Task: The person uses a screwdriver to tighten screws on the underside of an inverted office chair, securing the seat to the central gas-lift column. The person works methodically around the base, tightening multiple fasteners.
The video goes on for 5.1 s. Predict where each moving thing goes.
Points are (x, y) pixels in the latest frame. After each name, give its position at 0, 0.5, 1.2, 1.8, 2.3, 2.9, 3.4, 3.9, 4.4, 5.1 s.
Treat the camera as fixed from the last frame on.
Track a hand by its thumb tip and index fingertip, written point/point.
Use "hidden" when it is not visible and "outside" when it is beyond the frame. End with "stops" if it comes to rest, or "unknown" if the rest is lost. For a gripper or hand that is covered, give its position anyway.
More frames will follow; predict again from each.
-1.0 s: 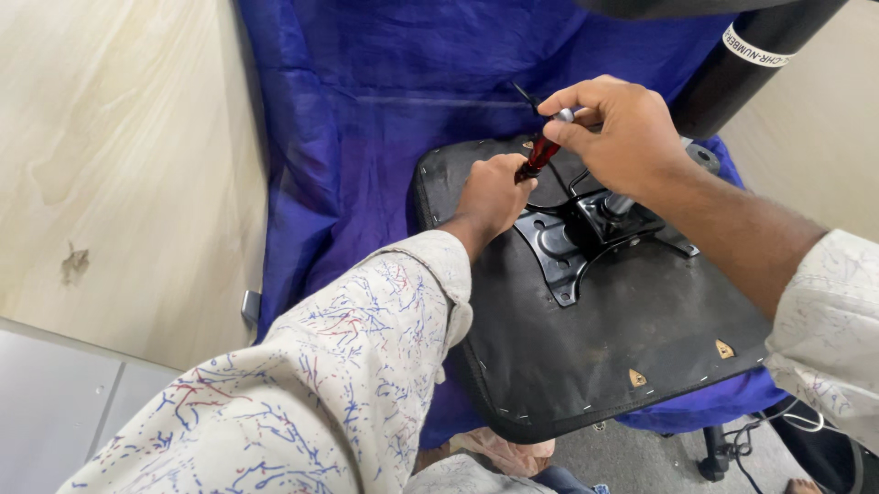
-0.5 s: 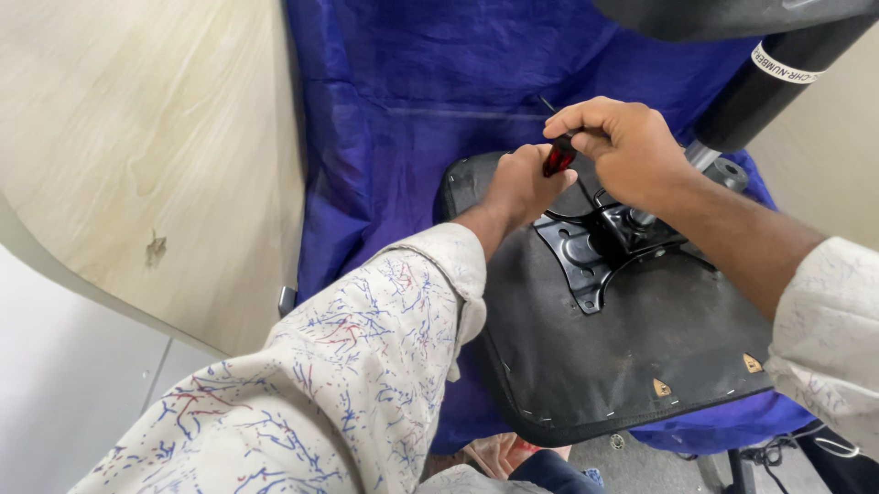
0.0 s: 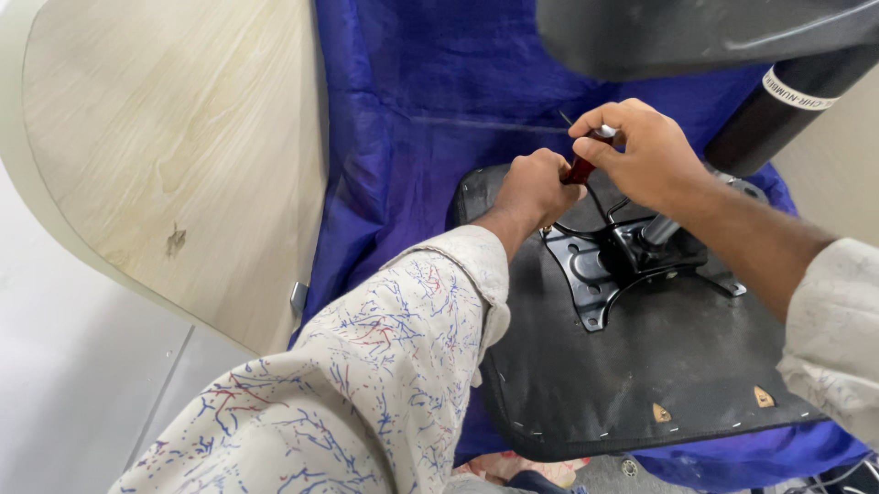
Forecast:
left hand: (581, 192)/(570, 183) (599, 191)/(576, 176) (588, 187)/(577, 173) (589, 195)/(578, 178) (592, 195)/(581, 170) (587, 191)/(580, 173) (590, 189)/(581, 171) (592, 193)/(584, 172) (587, 194)/(584, 169) (594, 197)/(586, 164)

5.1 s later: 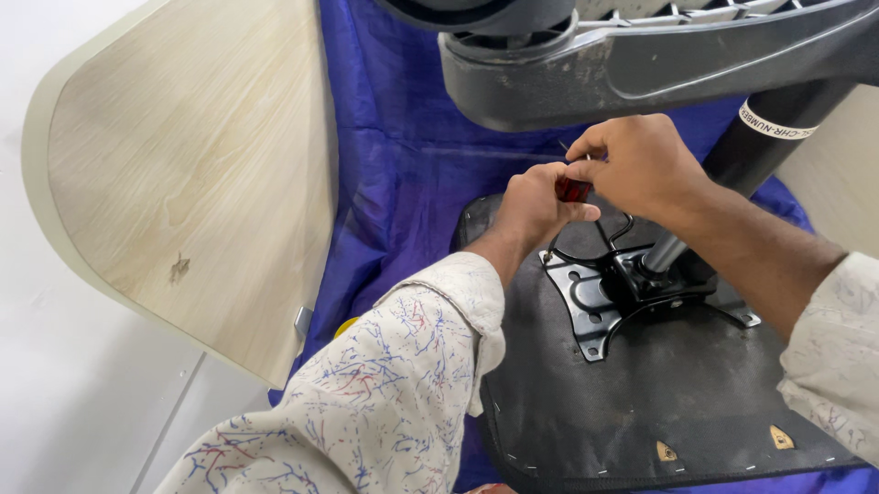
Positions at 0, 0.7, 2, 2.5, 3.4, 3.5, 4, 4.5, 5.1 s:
right hand: (566, 170)/(569, 159) (570, 175)/(569, 162) (570, 161)/(572, 146) (574, 164)/(573, 140) (586, 170)/(574, 156) (585, 174)/(570, 159) (578, 159)/(581, 150) (578, 166)/(593, 155) (581, 174)/(585, 162)

